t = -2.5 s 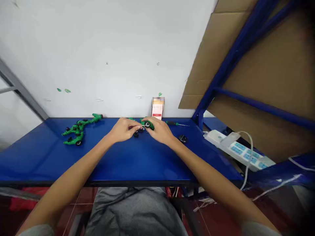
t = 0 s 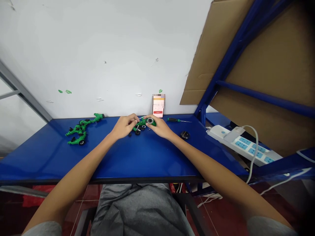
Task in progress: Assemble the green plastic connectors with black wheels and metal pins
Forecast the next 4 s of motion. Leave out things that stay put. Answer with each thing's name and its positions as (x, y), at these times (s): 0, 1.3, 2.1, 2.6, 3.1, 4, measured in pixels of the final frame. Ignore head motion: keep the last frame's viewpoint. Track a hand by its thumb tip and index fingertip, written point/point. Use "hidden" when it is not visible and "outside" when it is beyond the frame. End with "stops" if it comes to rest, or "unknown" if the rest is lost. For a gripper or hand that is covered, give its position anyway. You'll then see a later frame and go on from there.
green plastic connector: (151, 121) (146, 127) (147, 123) (147, 125) (148, 124) (148, 122)
small green-handled screwdriver: (136, 121) (139, 127) (138, 126) (138, 125) (136, 121) (139, 125)
left hand: (137, 121)/(139, 123) (145, 126)/(140, 127) (143, 127)/(137, 130) (143, 125)/(141, 121) (138, 121)/(139, 123) (141, 125)/(143, 129)
right hand: (147, 124)/(144, 120) (143, 129)/(142, 128) (146, 127)/(146, 124) (145, 128)/(145, 126) (145, 125)/(142, 123) (146, 124)/(143, 119)

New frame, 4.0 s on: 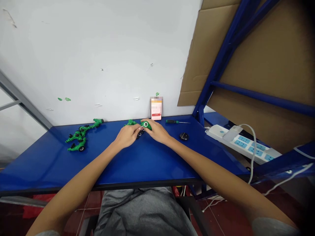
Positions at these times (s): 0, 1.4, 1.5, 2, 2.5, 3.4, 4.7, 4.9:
small green-handled screwdriver: (138, 128) (136, 128) (136, 128) (136, 128) (135, 128) (136, 125) (131, 123) (132, 122)
left hand: (140, 128)/(141, 132) (137, 127)/(136, 133) (137, 128)/(136, 133) (141, 128)/(139, 134) (143, 127)/(140, 134) (141, 125)/(140, 127) (130, 123)/(133, 127) (132, 123)/(137, 124)

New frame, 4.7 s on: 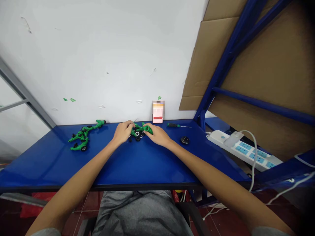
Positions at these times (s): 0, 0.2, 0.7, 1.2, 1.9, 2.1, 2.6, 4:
green plastic connector: (148, 129) (150, 125) (154, 126) (153, 124) (151, 125) (151, 125) (149, 124) hidden
left hand: (132, 125)/(135, 129) (134, 125)/(139, 126) (139, 126)/(139, 129) (138, 128)/(140, 131) (135, 129)/(138, 127) (135, 129)/(138, 127) (140, 127)/(139, 132) (134, 129)/(134, 126)
right hand: (145, 132)/(143, 128) (146, 126)/(146, 123) (149, 122)/(147, 123) (148, 123)/(147, 121) (146, 123)/(147, 121) (146, 123)/(147, 121) (145, 128)/(146, 120) unknown

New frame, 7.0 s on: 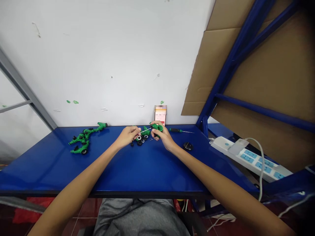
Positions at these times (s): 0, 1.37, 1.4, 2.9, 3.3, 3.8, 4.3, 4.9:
green plastic connector: (157, 128) (154, 131) stops
left hand: (142, 128)/(139, 136) (146, 136)/(142, 136) (145, 136)/(142, 137) (144, 134)/(144, 139) (145, 135)/(144, 141) (145, 135)/(144, 140) (144, 135)/(143, 139) (144, 135)/(143, 138)
right hand: (152, 129)/(151, 125) (151, 136)/(148, 127) (151, 136)/(148, 127) (148, 135)/(147, 130) stops

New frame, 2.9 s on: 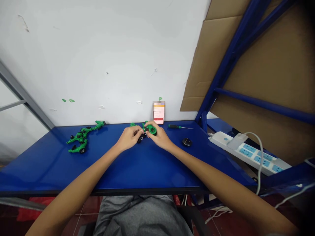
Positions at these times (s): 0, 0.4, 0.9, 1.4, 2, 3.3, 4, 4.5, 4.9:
green plastic connector: (151, 129) (151, 130) (151, 130) (151, 131) (151, 130) (151, 125) (152, 124) stops
left hand: (143, 131)/(143, 136) (143, 132)/(142, 138) (143, 132)/(142, 137) (143, 132)/(142, 137) (143, 133)/(142, 135) (138, 126)/(141, 133) (139, 129)/(145, 128) (136, 128)/(139, 129) (139, 129)/(142, 131)
right hand: (147, 133)/(145, 127) (146, 134)/(145, 128) (147, 134)/(144, 128) (147, 135)/(144, 128) (148, 134)/(144, 127) (149, 129)/(147, 121) (151, 125)/(148, 120) (150, 126)/(146, 119) (152, 124)/(149, 117)

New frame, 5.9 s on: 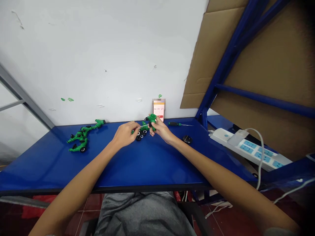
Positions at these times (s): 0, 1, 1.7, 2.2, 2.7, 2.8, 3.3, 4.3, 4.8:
green plastic connector: (152, 120) (152, 119) (147, 123) (150, 122) (149, 123) (150, 122) (149, 126) (155, 122) (155, 119)
left hand: (138, 128)/(140, 130) (142, 128)/(139, 135) (141, 131)/(137, 137) (139, 129)/(139, 130) (140, 131)/(137, 132) (139, 131)/(137, 130) (139, 131)/(141, 131) (137, 125)/(136, 123) (138, 122)/(135, 129)
right hand: (150, 123)/(149, 117) (149, 125)/(148, 114) (147, 128)/(144, 117) (147, 123)/(147, 118) (146, 127)/(145, 118) (146, 125)/(147, 119) (146, 127)/(147, 127) (151, 121)/(154, 122) (151, 120)/(153, 118)

